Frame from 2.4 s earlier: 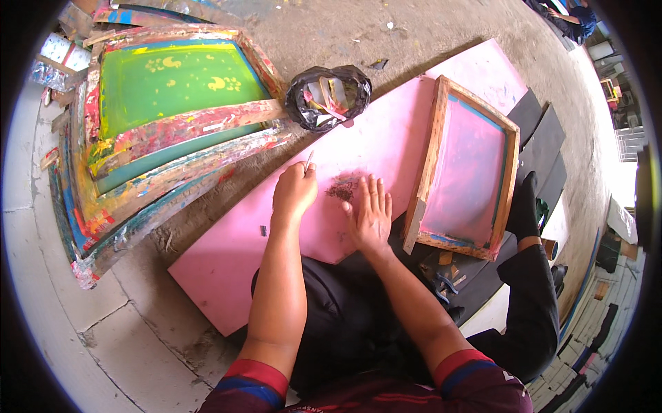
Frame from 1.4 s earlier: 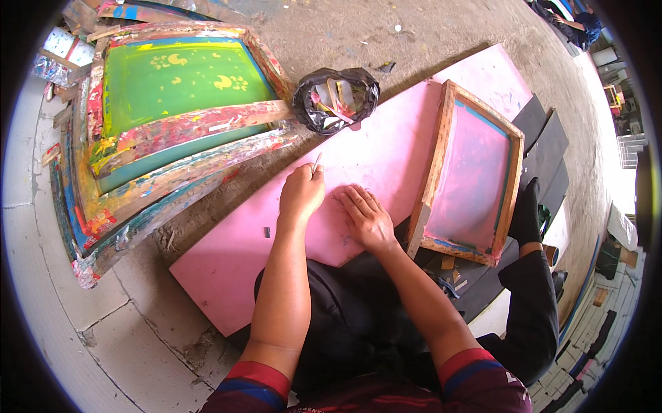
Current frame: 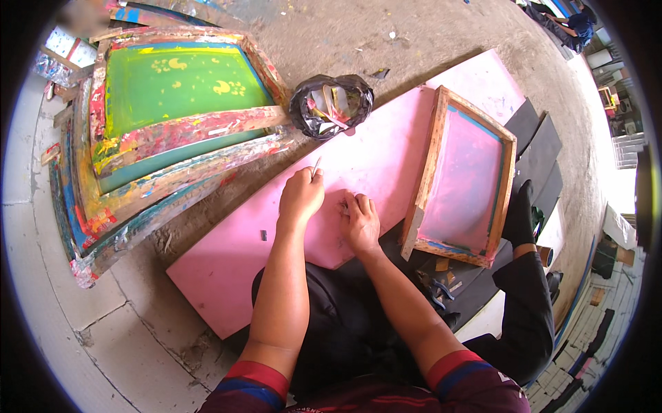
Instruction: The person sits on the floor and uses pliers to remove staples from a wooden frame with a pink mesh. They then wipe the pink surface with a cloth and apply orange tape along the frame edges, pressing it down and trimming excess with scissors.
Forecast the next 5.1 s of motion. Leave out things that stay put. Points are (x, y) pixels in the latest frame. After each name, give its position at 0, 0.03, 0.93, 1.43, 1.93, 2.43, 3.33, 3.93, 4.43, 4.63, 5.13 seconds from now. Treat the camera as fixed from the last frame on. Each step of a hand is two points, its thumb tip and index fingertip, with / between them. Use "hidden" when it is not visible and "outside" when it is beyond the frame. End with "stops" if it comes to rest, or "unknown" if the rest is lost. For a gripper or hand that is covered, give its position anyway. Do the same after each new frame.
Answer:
white cigarette: (317, 165) (317, 165) (311, 148) (304, 151) (305, 149) (294, 150) (296, 149) stops
small pile of staples and scraps: (344, 208) (345, 207) (359, 152) (320, 100) hidden hidden hidden hidden hidden hidden hidden
left hand: (319, 169)/(316, 178) (319, 169)/(316, 178) (338, 150)/(319, 135) (330, 148)/(317, 137) (330, 144)/(318, 132) (315, 144)/(312, 142) (319, 143)/(317, 144) stops
right hand: (341, 208)/(348, 190) (342, 207)/(347, 190) (353, 143)/(351, 144) (322, 105)/(329, 93) (325, 114)/(328, 93) (347, 240)/(361, 213) (344, 216)/(365, 188) (339, 209)/(348, 180) (339, 233)/(345, 204) (343, 224)/(354, 196) (339, 215)/(351, 189)

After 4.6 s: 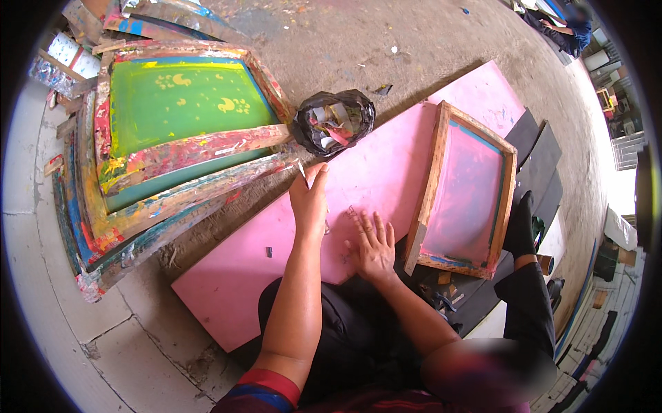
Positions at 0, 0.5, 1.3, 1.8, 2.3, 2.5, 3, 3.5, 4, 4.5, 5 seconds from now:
right hand: (346, 243)/(357, 215) (343, 234)/(354, 208) (349, 220)/(359, 215) (351, 215)/(354, 213) (359, 209)/(363, 211) (366, 189)/(364, 199) (339, 120)/(340, 115) (339, 127)/(337, 126) (352, 231)/(371, 206) (344, 235)/(358, 211) (352, 221)/(356, 211)

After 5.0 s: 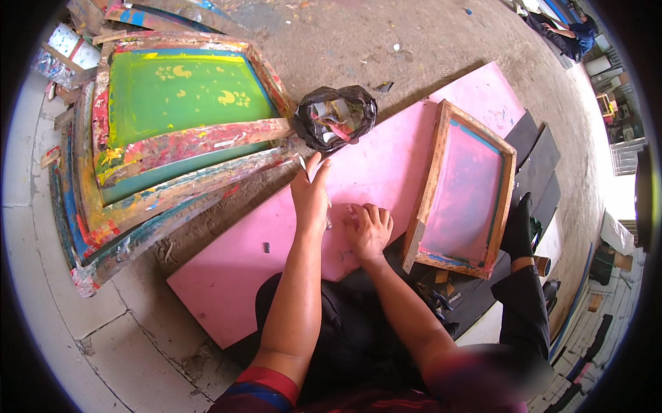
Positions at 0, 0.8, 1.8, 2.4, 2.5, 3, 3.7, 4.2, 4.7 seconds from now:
right hand: (351, 218)/(355, 207) (366, 187)/(372, 189) (337, 132)/(340, 114) (339, 129)/(337, 110) (341, 133)/(340, 111) (352, 234)/(355, 217) (352, 212)/(354, 206) (351, 201)/(358, 201) (344, 111)/(351, 116)

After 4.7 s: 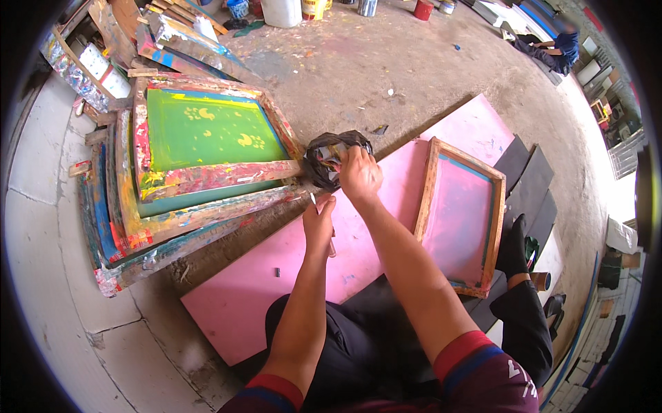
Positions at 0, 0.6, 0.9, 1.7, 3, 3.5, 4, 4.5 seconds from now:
wooden frame with pink mesh: (458, 217) (460, 222) (457, 223) (454, 225) (444, 220) (441, 220) (428, 236) (431, 238)
blue-handled pliers: (435, 319) (435, 319) (435, 319) (435, 319) (425, 313) (442, 315) (480, 288) (479, 283)
white cigarette: (313, 199) (345, 216) (389, 250) hidden hidden hidden hidden hidden
left hand: (332, 196)/(329, 195) (365, 222)/(356, 217) (402, 263)/(384, 250) (391, 253)/(378, 252) (419, 284)/(422, 269) (413, 282)/(417, 269) (403, 304)/(406, 290) (450, 313)/(450, 297)
right hand: (345, 153)/(351, 158) (404, 242)/(410, 229) (447, 289)/(461, 275) (440, 286)/(447, 278) (427, 312)/(440, 302) (435, 318)/(448, 302) (472, 298)/(482, 295) (476, 288)/(480, 287)

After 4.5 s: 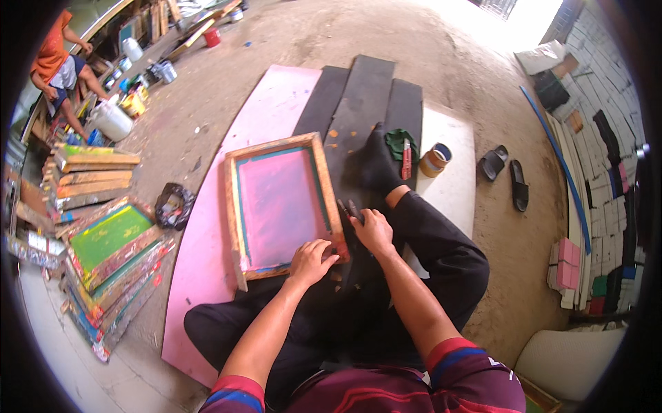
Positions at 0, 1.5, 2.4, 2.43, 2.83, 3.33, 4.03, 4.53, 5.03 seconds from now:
orange tape roll: (439, 157) (271, 208) (205, 267) (204, 267) (207, 265) (212, 261) (223, 256) (229, 253) (234, 253)
left hand: (337, 256)/(328, 242) (235, 201)/(256, 187) (191, 264)/(196, 243) (191, 264)/(197, 244) (196, 258)/(198, 243) (196, 250)/(201, 239) (209, 243)/(212, 234) (219, 241)/(218, 234) (228, 238)/(222, 233)
right hand: (353, 218)/(363, 213) (297, 202)/(292, 205) (219, 266)/(211, 259) (219, 266)/(211, 259) (218, 260)/(214, 257) (230, 253)/(224, 248) (246, 255)/(238, 245) (250, 246)/(251, 247) (251, 252)/(250, 245)

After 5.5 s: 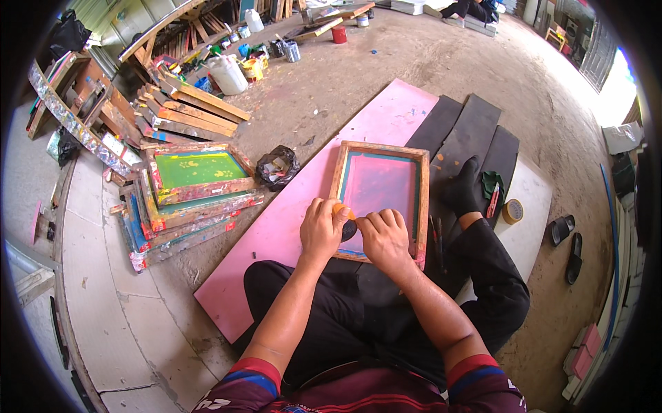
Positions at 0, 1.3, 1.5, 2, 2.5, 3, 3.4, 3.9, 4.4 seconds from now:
orange tape roll: (344, 221) (353, 223) (356, 223) (353, 229) (353, 229) (354, 230) (357, 232) (352, 232) (344, 230)
left hand: (350, 208)/(338, 204) (359, 210)/(346, 206) (363, 215)/(350, 206) (359, 216)/(348, 209) (359, 216)/(349, 210) (362, 218)/(351, 212) (365, 221)/(354, 214) (356, 219)/(348, 213) (342, 227)/(333, 215)
right hand: (365, 229)/(363, 222) (370, 228)/(373, 230) (372, 230)/(375, 229) (372, 236)/(374, 233) (371, 240)/(369, 231) (373, 235)/(374, 235) (373, 236)/(375, 234) (361, 228)/(365, 229) (369, 216)/(364, 222)

